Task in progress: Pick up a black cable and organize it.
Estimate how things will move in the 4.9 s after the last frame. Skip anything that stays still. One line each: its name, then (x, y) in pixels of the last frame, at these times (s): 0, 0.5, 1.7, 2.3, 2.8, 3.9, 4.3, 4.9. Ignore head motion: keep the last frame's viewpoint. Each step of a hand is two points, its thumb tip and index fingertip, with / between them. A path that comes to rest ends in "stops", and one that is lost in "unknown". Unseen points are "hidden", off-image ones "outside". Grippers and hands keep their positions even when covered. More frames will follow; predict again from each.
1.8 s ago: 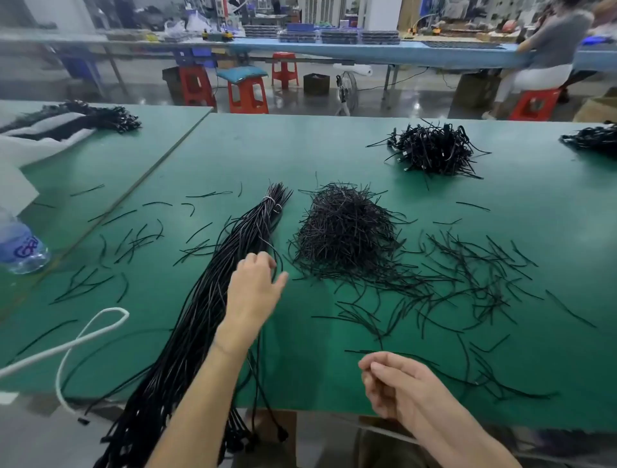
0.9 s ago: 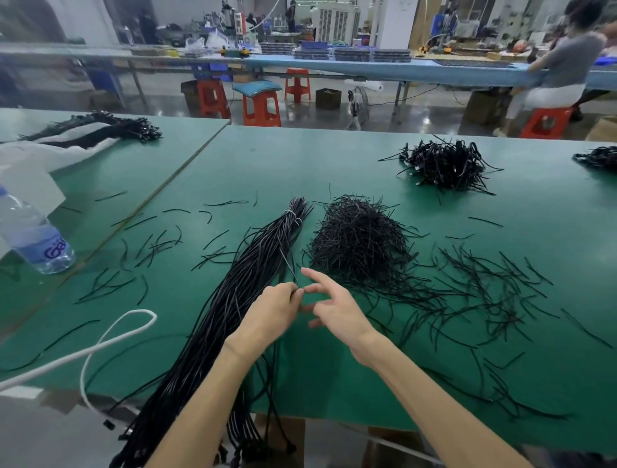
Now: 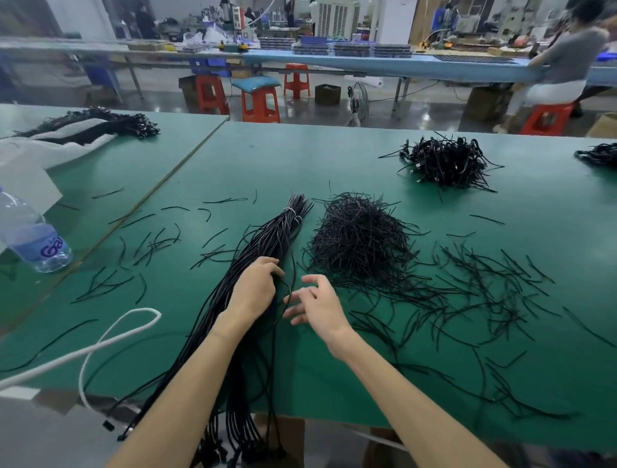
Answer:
black USB cable: (288, 301) (286, 316) (328, 305) (336, 281) (342, 323) (333, 304) (348, 347) (327, 308)
left hand: (264, 275)/(280, 273) (266, 283)/(272, 274) (254, 283)/(272, 274) (323, 322)/(324, 342) (368, 316)/(371, 337) (298, 248)/(308, 256) (354, 355)/(350, 377) (317, 264)/(315, 298)
right hand: (304, 291)/(301, 280) (286, 279)/(302, 280) (386, 255)/(391, 255) (392, 247)/(396, 245) (361, 290)/(358, 278) (368, 321)/(375, 355) (364, 301)/(403, 331) (358, 298)/(389, 335)

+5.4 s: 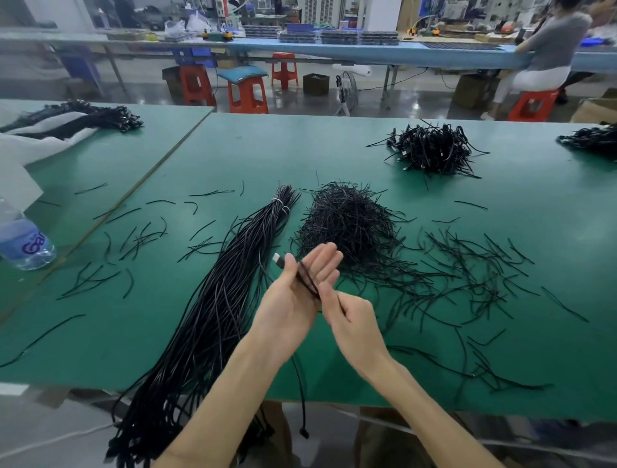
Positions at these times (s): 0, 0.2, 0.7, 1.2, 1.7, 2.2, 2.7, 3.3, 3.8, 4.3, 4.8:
black USB cable: (307, 280) (321, 294) (318, 303) (300, 299) (309, 301) (346, 310) (315, 294) (324, 301) (323, 311) (318, 322) (312, 324)
left hand: (292, 255)/(326, 251) (300, 254)/(306, 281) (302, 266)/(300, 299) (280, 265)/(288, 265) (290, 264)/(297, 288) (352, 316)/(355, 329) (302, 270)/(326, 267) (332, 287)/(342, 307) (316, 310)/(307, 307) (322, 315)/(304, 333) (318, 331)/(315, 314)
right hand: (321, 285)/(341, 322) (334, 278)/(363, 314) (338, 276)/(363, 311) (345, 282)/(371, 315) (343, 279)/(371, 313) (367, 272)/(362, 311) (329, 307)/(322, 307) (322, 323)/(322, 274) (326, 321)/(315, 296) (339, 330)/(314, 295) (333, 332)/(311, 292)

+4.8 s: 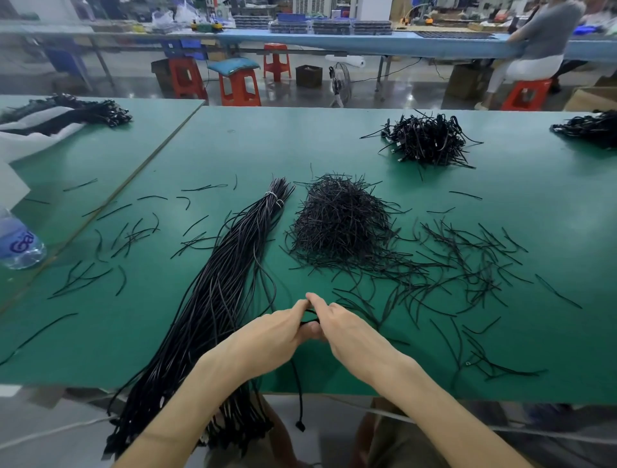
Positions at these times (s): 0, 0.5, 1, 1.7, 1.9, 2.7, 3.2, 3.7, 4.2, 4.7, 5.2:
black USB cable: (310, 317) (314, 314) (293, 285) (310, 290) (311, 288) (320, 292) (321, 301) (318, 306) (314, 313) (311, 307) (307, 302)
black twist tie: hidden hidden hidden (369, 293) (367, 287) (317, 304) (313, 309) (315, 312) (313, 319) (314, 313) (318, 306)
left hand: (316, 322)/(313, 306) (307, 315)/(294, 326) (288, 282)/(284, 311) (304, 290)/(308, 313) (305, 287)/(310, 310) (312, 287)/(309, 318) (307, 298)/(306, 330) (313, 295)/(306, 328) (310, 286)/(309, 336) (317, 296)/(319, 316) (313, 312)/(318, 301)
right hand: (331, 324)/(308, 284) (329, 321)/(317, 307) (360, 292)/(376, 274) (374, 289)/(375, 291) (372, 282)/(374, 286) (317, 302)/(331, 305) (308, 316)/(305, 293) (313, 313)/(326, 314) (316, 320)/(320, 330) (315, 312)/(326, 321) (320, 313)/(321, 323)

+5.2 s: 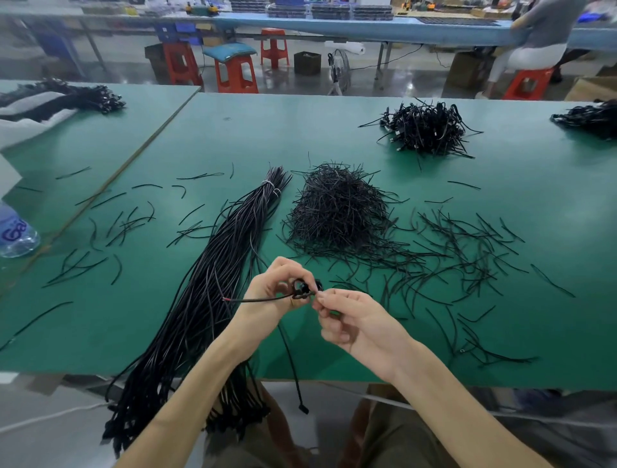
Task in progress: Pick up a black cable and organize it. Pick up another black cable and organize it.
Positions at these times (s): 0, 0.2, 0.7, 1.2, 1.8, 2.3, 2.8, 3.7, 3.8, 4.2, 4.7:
black USB cable: (303, 290) (307, 294) (316, 302) (325, 293) (339, 306) (332, 307) (357, 303) (464, 280) stops
black USB cable: hidden hidden hidden hidden hidden hidden hidden (274, 265) (275, 266) (287, 268) (281, 295)
black twist tie: (314, 294) (318, 293) (320, 302) (342, 295) (347, 310) (339, 309) (357, 299) (431, 285) (438, 284) (463, 279) (463, 279)
left hand: (309, 300)/(314, 289) (298, 281)/(315, 283) (325, 303)/(321, 286) (325, 303)/(338, 298) (351, 313)/(341, 293) (331, 300)/(338, 309) (346, 292)/(357, 288) (278, 266)/(275, 292) (278, 267)/(278, 292) (291, 268)/(293, 289) (266, 272)/(254, 249)
right hand: (316, 300)/(317, 310) (321, 297)/(325, 307) (317, 298)/(323, 313) (341, 301)/(339, 307) (344, 310)/(353, 321) (340, 315)/(339, 324) (355, 286)/(352, 300) (458, 268)/(471, 284) (456, 267)/(470, 281) (347, 288)/(334, 261) (272, 295)/(278, 291)

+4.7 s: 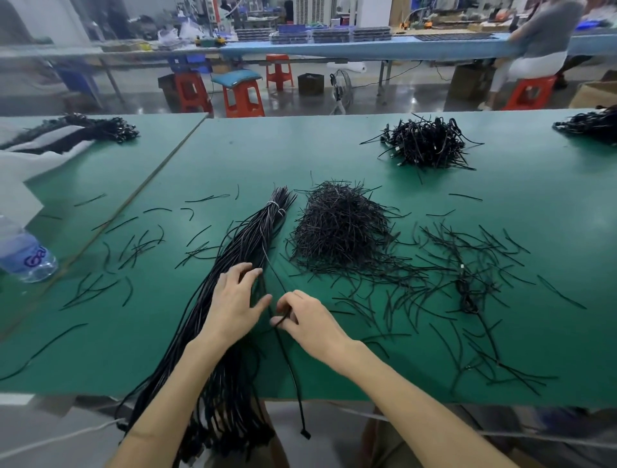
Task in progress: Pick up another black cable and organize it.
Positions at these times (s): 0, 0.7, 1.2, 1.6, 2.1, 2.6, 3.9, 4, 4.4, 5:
black USB cable: (282, 317) (287, 324) (333, 306) (331, 292) (309, 274) (303, 340) (296, 336) (328, 335) (283, 318) (311, 306)
left hand: (269, 293)/(257, 271) (256, 282)/(251, 259) (302, 307)/(307, 323) (314, 296)/(336, 299) (235, 256)/(261, 244) (239, 263)/(242, 277) (283, 296)/(274, 326) (318, 348)/(297, 375) (272, 297)/(299, 292) (303, 298)/(312, 327)
right hand: (274, 317)/(279, 312) (298, 307)/(298, 323) (371, 284)/(351, 307) (372, 289)/(369, 281) (353, 290)/(358, 321) (342, 354)/(353, 371) (330, 314)/(364, 351) (342, 289)/(373, 325) (305, 299)/(309, 344) (331, 267)/(349, 310)

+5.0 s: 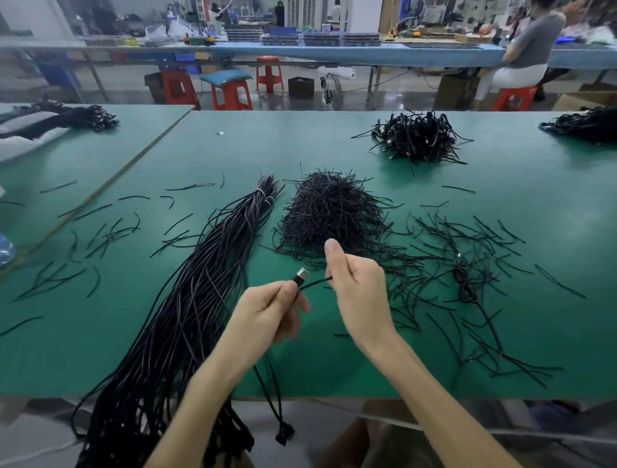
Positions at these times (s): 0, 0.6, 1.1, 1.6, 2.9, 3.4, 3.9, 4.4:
black USB cable: (305, 286) (286, 287) (293, 294) (314, 302) (283, 281) (313, 291) (318, 294) (330, 295)
black twist tie: hidden hidden hidden hidden hidden hidden (386, 297) (323, 308)
left hand: (296, 277)/(306, 310) (261, 261)/(280, 276) (286, 274)/(297, 306) (311, 298)/(312, 311) (276, 280)/(268, 308) (305, 290)/(298, 319) (308, 292)/(308, 324) (320, 299)/(319, 326)
right hand: (328, 241)/(348, 289) (285, 308)/(296, 334) (282, 314)/(285, 287) (323, 313)/(313, 305) (390, 297)/(398, 289) (394, 299)/(401, 298) (396, 285)/(399, 292) (327, 303)/(343, 303)

